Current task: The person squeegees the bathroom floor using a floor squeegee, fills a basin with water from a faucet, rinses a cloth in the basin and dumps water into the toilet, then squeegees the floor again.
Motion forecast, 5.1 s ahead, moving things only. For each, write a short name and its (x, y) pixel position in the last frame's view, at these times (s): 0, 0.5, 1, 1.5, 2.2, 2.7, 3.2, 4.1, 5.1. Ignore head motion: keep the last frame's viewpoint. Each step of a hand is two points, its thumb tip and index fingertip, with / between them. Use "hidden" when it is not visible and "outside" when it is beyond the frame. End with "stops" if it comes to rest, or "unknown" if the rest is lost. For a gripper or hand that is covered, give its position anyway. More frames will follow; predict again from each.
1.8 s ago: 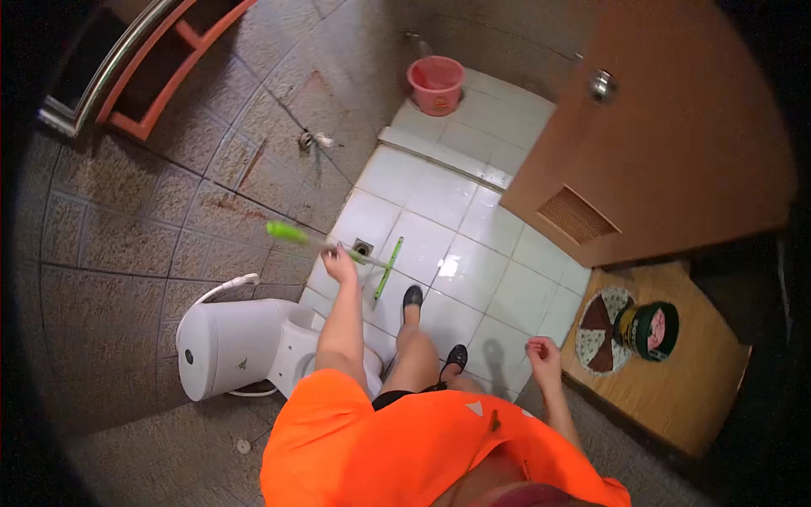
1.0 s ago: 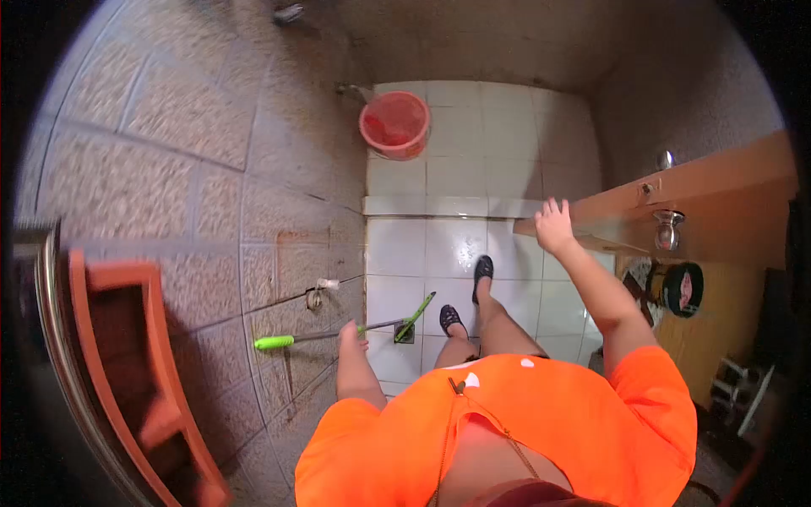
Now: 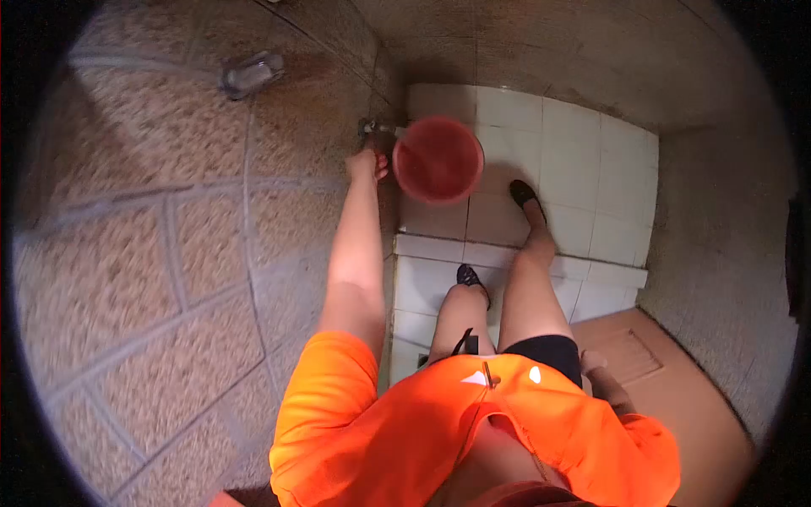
pink plastic bucket: (437, 160) (437, 160) (438, 166) (489, 161) (552, 130) (522, 174) (490, 352) (452, 469) (438, 488)
red water dipper: (432, 162) (432, 162) (432, 162) (480, 157) (541, 143) (498, 184) (480, 361) (445, 471) (437, 478)
left hand: (370, 146)/(375, 154) (366, 128)/(374, 132) (414, 191)/(410, 195) (439, 164)/(437, 168) (500, 109)/(495, 121) (471, 210)/(470, 219) (475, 394)/(478, 390) (456, 485)/(459, 477) (427, 488)/(429, 481)
right hand: (577, 365)/(583, 360) (563, 182)/(568, 179) (447, 129)/(448, 121) (526, 144)/(527, 143) (588, 129)/(590, 130) (567, 144)/(557, 136) (493, 337)/(495, 332) (441, 484)/(440, 480) outside/(435, 506)

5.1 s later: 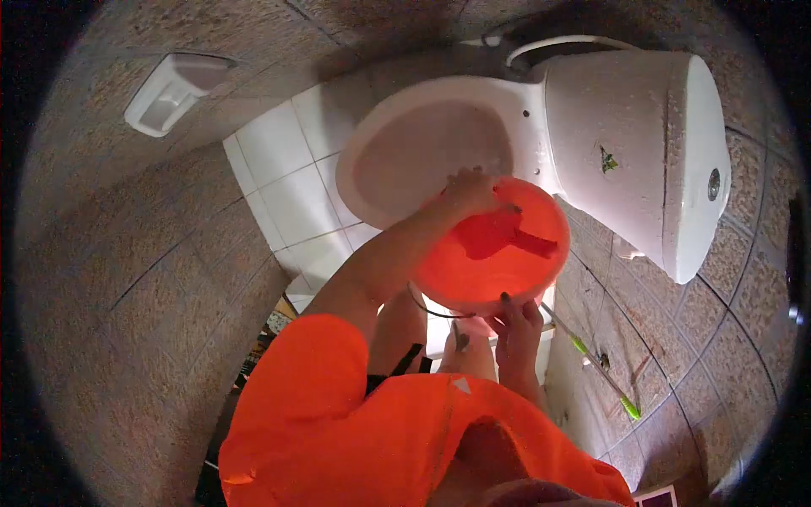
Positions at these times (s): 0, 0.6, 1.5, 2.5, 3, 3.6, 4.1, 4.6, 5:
green floor squeegee: (580, 346) (580, 346) (580, 346) (580, 346) (580, 346) (580, 346) (576, 347) (554, 366) (532, 402)
pink plastic bucket: (492, 248) (492, 245) (492, 249) (491, 218) (523, 293) (516, 405) (484, 408) (487, 400) (487, 400)
red water dipper: (492, 233) (483, 236) (472, 207) (395, 169) (511, 313) (524, 422) (494, 409) stops
left hand: (511, 213)/(495, 184) (483, 236)/(494, 195) (486, 239)/(497, 228) (427, 127)/(415, 131) (505, 295)/(504, 277) (544, 405)/(552, 400) (599, 366)/(602, 357) (550, 391)/(552, 387) (526, 400)/(532, 398)
right hand: (509, 296)/(508, 288) (516, 282)/(512, 281) (517, 244)/(511, 244) (451, 141)/(451, 148) (511, 333)/(506, 328) (492, 430)/(494, 428) (473, 415)/(473, 414) (530, 426)/(533, 424) (544, 466)/(543, 464)

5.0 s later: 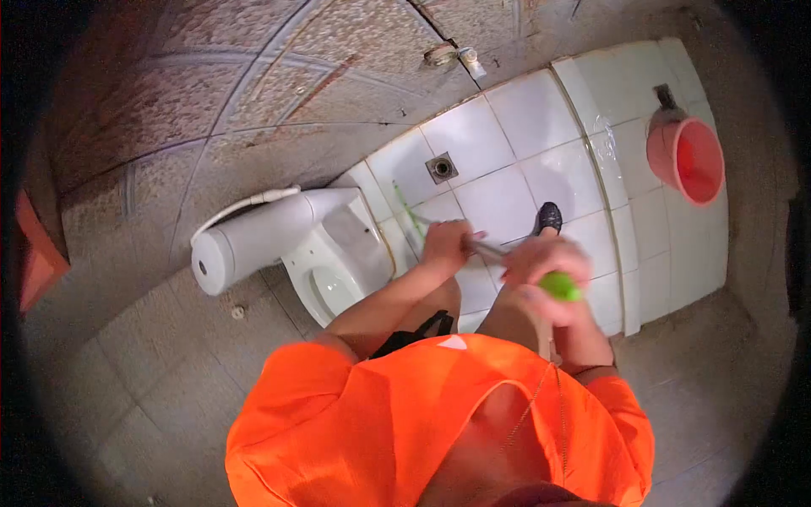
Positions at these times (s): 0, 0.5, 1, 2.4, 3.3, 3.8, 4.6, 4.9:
green floor squeegee: (465, 242) (424, 235) (440, 247) (421, 340) (471, 404) (453, 334) (450, 326) (528, 382)
left hand: (477, 241)/(466, 236) (449, 247)/(446, 248) (451, 267)/(451, 265) (422, 367)/(422, 364) (462, 427)/(467, 423) (453, 360)/(457, 355) (448, 347)/(451, 342) (525, 383)/(526, 382)
right hand: (526, 290)/(534, 281) (464, 302)/(466, 307) (452, 370)/(454, 373) (428, 428)/(426, 424) (451, 484)/(451, 479) (451, 429)/(450, 426) (431, 437)/(429, 433) (474, 435)/(475, 437)

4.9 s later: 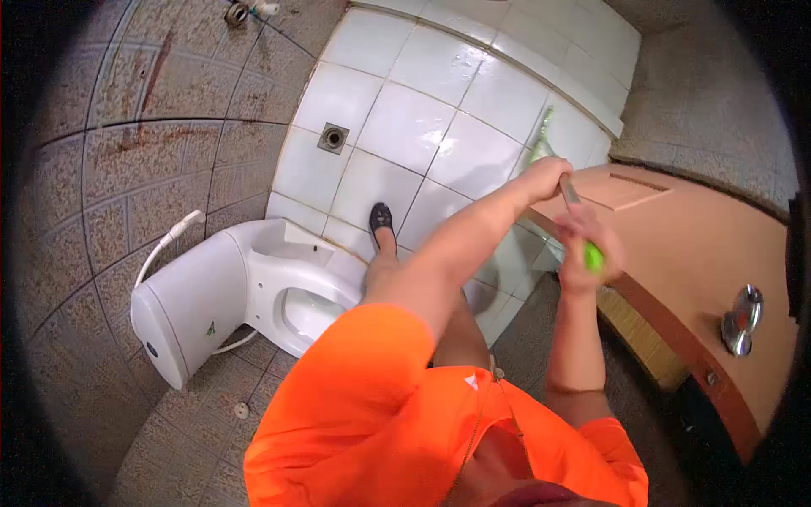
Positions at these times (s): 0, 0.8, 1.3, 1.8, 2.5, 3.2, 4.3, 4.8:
green floor squeegee: (561, 176) (263, 161) (245, 126) (279, 46) (285, 158) (260, 172) (340, 167) (326, 91)
left hand: (561, 181)/(561, 182) (289, 197)/(287, 192) (283, 156)/(281, 151) (318, 59)/(317, 59) (319, 187)/(314, 181) (295, 199)/(296, 187) (370, 190)/(372, 182) (346, 123)/(347, 116)
right hand: (560, 226)/(568, 238) (183, 302)/(184, 291) (170, 277)/(171, 264) (246, 137)/(240, 132) (281, 316)/(279, 300) (254, 340)/(260, 325) (402, 245)/(412, 252) (350, 165)/(352, 170)

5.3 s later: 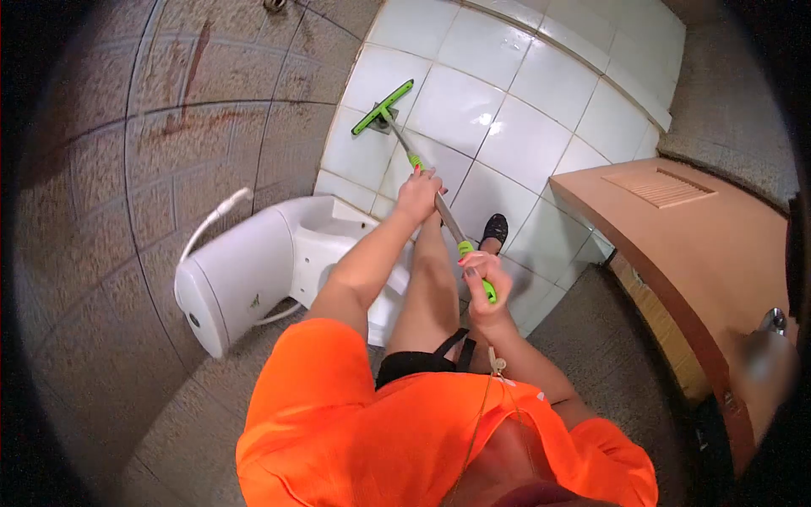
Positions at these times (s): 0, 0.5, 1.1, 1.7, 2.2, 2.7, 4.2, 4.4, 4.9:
green floor squeegee: (417, 164) (504, 242) (447, 191) (498, 160) (464, 65) (368, 143) (360, 151) (356, 147) (428, 184)
left hand: (442, 187)/(436, 184) (527, 267)/(527, 262) (480, 218)/(479, 214) (543, 174)/(532, 173) (498, 88)/(490, 79) (399, 179)/(395, 171) (394, 177)/(392, 169) (374, 157)/(377, 149) (453, 199)/(447, 198)
right hand: (471, 268)/(473, 277) (599, 355)/(589, 354) (547, 292)/(540, 290) (618, 264)/(612, 266) (468, 158)/(472, 156) (351, 286)/(351, 284) (372, 295)/(378, 288) (372, 224)/(379, 219) (483, 268)/(487, 277)

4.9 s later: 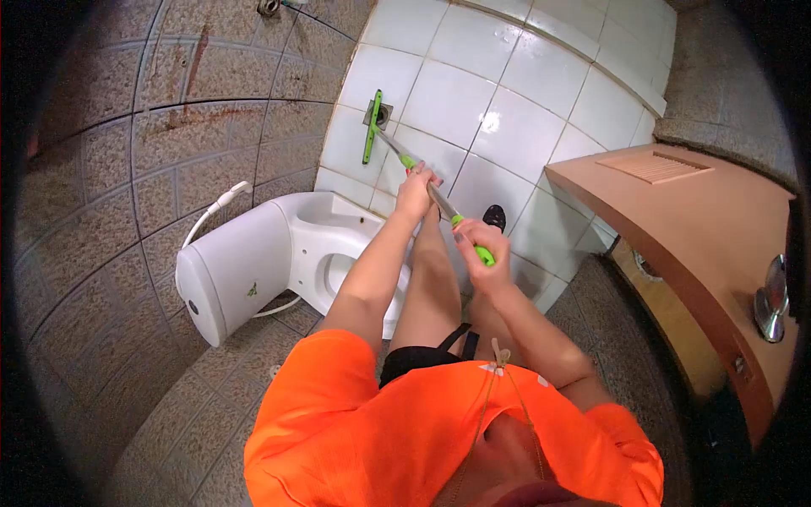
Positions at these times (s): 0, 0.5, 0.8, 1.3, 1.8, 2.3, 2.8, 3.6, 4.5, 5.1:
green floor squeegee: (409, 164) (500, 217) (453, 198) (390, 177) (394, 141) (355, 104) (420, 163) (442, 152) (381, 175) (399, 164)
left hand: (439, 181)/(433, 180) (527, 248)/(528, 240) (484, 229)/(484, 224) (419, 186)/(415, 186) (431, 143)/(432, 151) (384, 122)/(387, 119) (454, 191)/(449, 188) (471, 178)/(471, 174) (404, 208)/(401, 204) (421, 184)/(417, 182)
right hand: (460, 237)/(464, 247) (608, 312)/(599, 313) (556, 280)/(547, 283) (449, 242)/(452, 245) (472, 170)/(483, 183) (396, 154)/(400, 153) (505, 247)/(501, 249) (541, 230)/(532, 231) (390, 325)/(390, 319) (450, 229)/(454, 239)

